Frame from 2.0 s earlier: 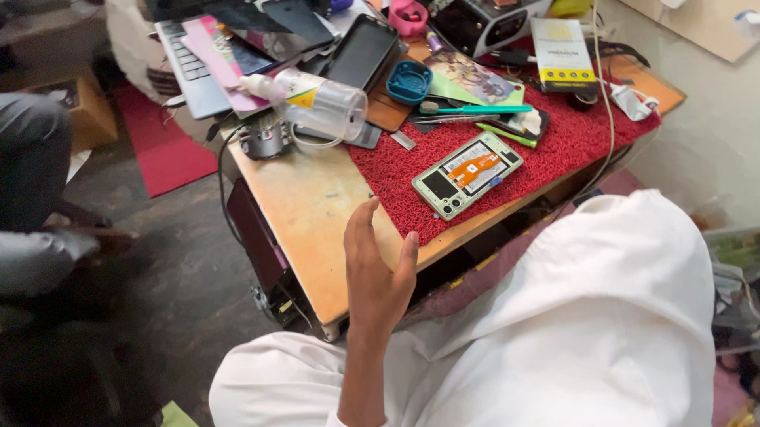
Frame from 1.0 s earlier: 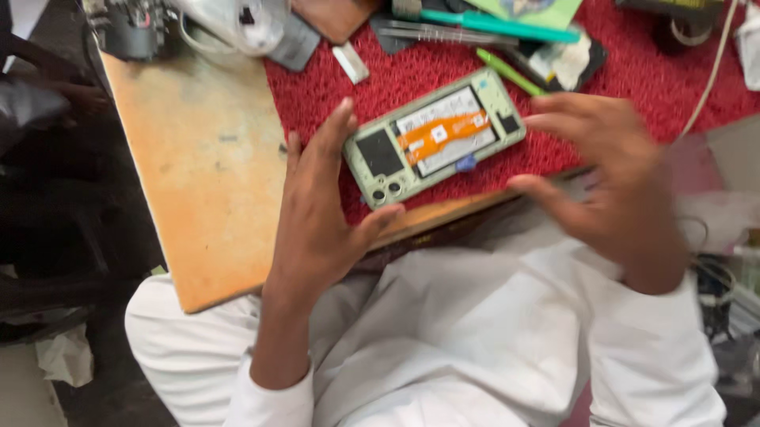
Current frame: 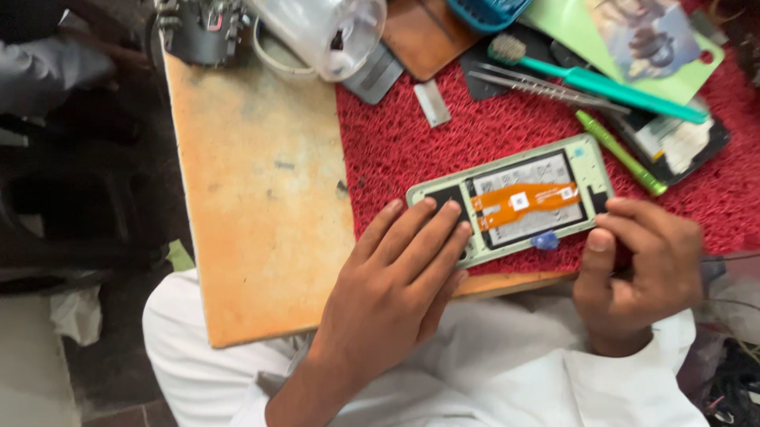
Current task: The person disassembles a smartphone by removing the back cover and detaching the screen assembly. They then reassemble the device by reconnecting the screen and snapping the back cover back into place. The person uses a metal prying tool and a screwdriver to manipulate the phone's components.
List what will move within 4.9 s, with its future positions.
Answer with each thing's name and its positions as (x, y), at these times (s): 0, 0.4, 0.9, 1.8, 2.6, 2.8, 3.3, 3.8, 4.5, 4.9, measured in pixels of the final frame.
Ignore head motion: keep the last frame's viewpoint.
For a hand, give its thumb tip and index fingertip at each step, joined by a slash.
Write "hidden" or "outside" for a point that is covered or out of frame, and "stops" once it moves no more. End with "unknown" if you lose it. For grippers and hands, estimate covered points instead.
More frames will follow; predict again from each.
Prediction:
light green smartphone: (511, 202) (509, 201) (518, 207) (512, 189) (510, 194) (510, 194) (510, 194) (510, 194) (510, 194) (505, 187)
teal toothbrush: (596, 83) (596, 83) (616, 89) outside stops
lime green screwdriver: (620, 152) (620, 152) (620, 152) (627, 153) (745, 159) (737, 58) (668, 85) (698, 73) outside outside
blue plastic screw tray: (487, 12) (487, 12) (487, 12) (487, 12) outside outside outside (483, 39) (337, 202) (325, 197)
left hand: (458, 275)/(461, 230) (467, 273)/(462, 221) (466, 279)/(432, 183) (453, 257)/(420, 176) (539, 46)/outside (526, 39)/outside (513, 29)/outside (475, 103)/outside (359, 249)/(297, 182) (346, 248)/(280, 185)
right hand: (594, 223)/(603, 219) (615, 212)/(624, 210) (667, 124)/(676, 92) (651, 188)/(673, 174) outside (682, 81)/(689, 54) (608, 110)/(635, 92) (697, 99)/(696, 61) (700, 122)/outside (527, 248)/(520, 134)

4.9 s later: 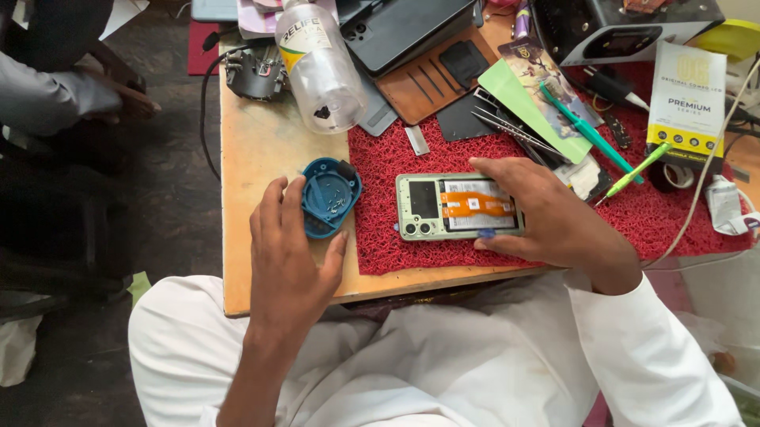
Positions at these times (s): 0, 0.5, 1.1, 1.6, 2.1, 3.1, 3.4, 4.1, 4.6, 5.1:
light green smartphone: (463, 206) (516, 191) (493, 223) (519, 245) (538, 263) (474, 257) (470, 243) (468, 264) (461, 286) (465, 297)
left hand: (341, 237)/(298, 180) (415, 255)/(394, 207) (445, 218)/(465, 195) (448, 230)/(481, 212) (467, 257)/(497, 231) (464, 281)/(460, 158) (443, 236)/(430, 161) (469, 282)/(466, 254) (464, 295)/(460, 265) (470, 297)/(461, 264)
right hand: (478, 245)/(472, 160) (549, 210)/(507, 177) (567, 227)/(491, 210) (593, 243)/(503, 221) (609, 255)/(524, 236) (595, 319)/(554, 279) (543, 301)/(561, 274) (531, 281)/(539, 251) (519, 301)/(524, 271) (516, 320)/(521, 282)

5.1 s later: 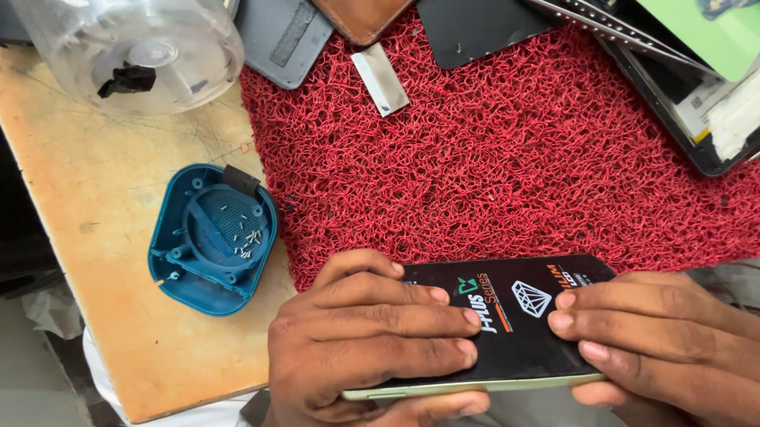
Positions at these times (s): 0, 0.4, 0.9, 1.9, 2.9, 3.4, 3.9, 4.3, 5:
light green smartphone: (489, 329) (484, 321) (485, 331) (503, 331) (425, 333) (417, 330) (422, 341) (451, 338) (445, 328)
flat metal prying blade: (380, 79) (380, 79) (380, 79) (380, 79) hidden hidden hidden hidden outside
left hand: (481, 407)/(464, 350) (477, 400)/(461, 347) (488, 374)/(460, 326) (438, 325)/(429, 294) (345, 350)/(359, 347) (348, 353)/(361, 342) (366, 352)/(349, 312) (363, 350)/(361, 296) (398, 336)/(411, 327)
right hand: (574, 395)/(590, 347) (555, 389)/(565, 340) (542, 369)/(577, 329) (595, 377)/(655, 356) (394, 70)/(420, 70) outside/(422, 411) (522, 399)/(526, 379) outside (455, 419)/(407, 380)

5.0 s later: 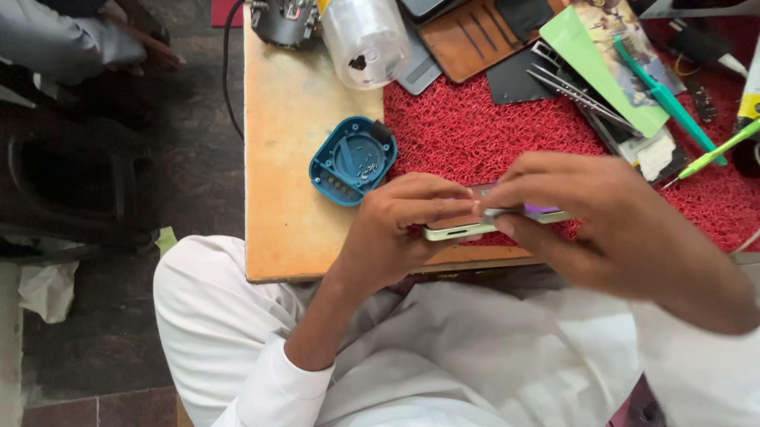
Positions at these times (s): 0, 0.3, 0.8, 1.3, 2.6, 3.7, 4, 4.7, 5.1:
light green smartphone: (493, 213) (487, 214) (478, 210) (478, 211) (485, 205) (489, 202) (490, 203) stops
flat metal prying blade: (499, 213) (474, 216) (462, 219) hidden (490, 213) (529, 205) (539, 203) hidden hidden
left hand: (455, 232)/(477, 205) (443, 240)/(470, 203) (439, 241)/(465, 205) (438, 240)/(463, 208) (445, 238)/(463, 194) (426, 233)/(457, 192) (435, 236)/(460, 195) stops
right hand: (509, 231)/(488, 204) (486, 234)/(469, 221) (486, 236)/(462, 223) (478, 248)/(461, 237) (523, 225)/(503, 216) (583, 235)/(557, 211) (570, 218)/(556, 209) (623, 242)/(594, 215) (621, 227)/(594, 211)

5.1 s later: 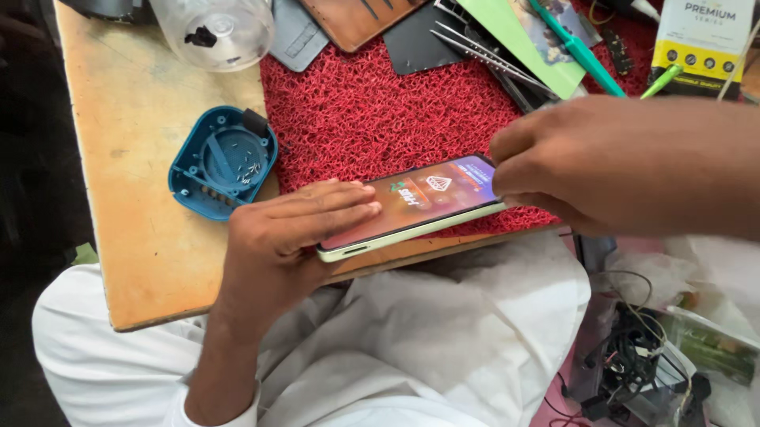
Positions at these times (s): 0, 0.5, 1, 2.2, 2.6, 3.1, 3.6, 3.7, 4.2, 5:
light green smartphone: (416, 206) (420, 208) (421, 206) (418, 199) (421, 170) (428, 168) (441, 158) (442, 154) (445, 157) (432, 182)
flat metal prying blade: hidden hidden hidden (549, 210) (508, 205) (527, 210) (532, 199) (532, 195) (546, 210) (532, 257)
left hand: (355, 251)/(373, 202) (345, 252)/(371, 201) (351, 249)/(370, 198) (437, 223)/(467, 195) (439, 193)/(430, 192) (442, 190)/(429, 186) (473, 212)/(442, 179) (474, 214)/(446, 176) (471, 200)/(451, 173) (459, 215)/(473, 193)
right hand: (554, 216)/(527, 199) (576, 204)/(560, 189) (553, 242)/(531, 193) (535, 223)/(523, 220) (515, 224)/(501, 202) (527, 226)/(507, 203) (532, 216)/(518, 202) (534, 214)/(516, 201) (533, 220)/(536, 202) (546, 269)/(534, 247)

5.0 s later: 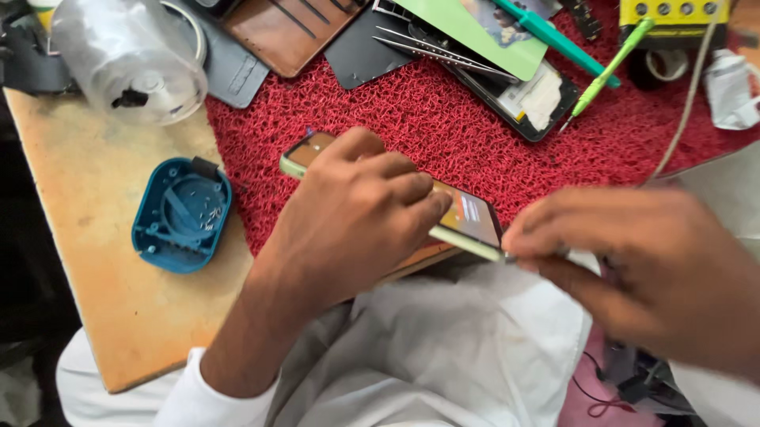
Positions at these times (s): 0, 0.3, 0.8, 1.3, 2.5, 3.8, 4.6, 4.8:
light green smartphone: (394, 196) (408, 200) (409, 204) (401, 206) (417, 163) (418, 156) stops
flat metal prying blade: (518, 255) (515, 262) (511, 301) hidden (537, 212) (520, 225) (517, 225) (511, 223)
left hand: (429, 224)/(441, 199) (440, 228)/(454, 199) (437, 235)/(446, 207) (431, 226)/(440, 209) (435, 220)/(442, 186) (437, 210)/(448, 170) (443, 205)/(449, 166) (442, 206)/(454, 167)
right hand: (535, 266)/(518, 245) (533, 268)/(517, 244) (512, 308)/(520, 286) (520, 339)/(511, 308) (526, 231)/(523, 222) (525, 231)/(533, 212) (515, 229)/(527, 216) (509, 226)/(513, 212)

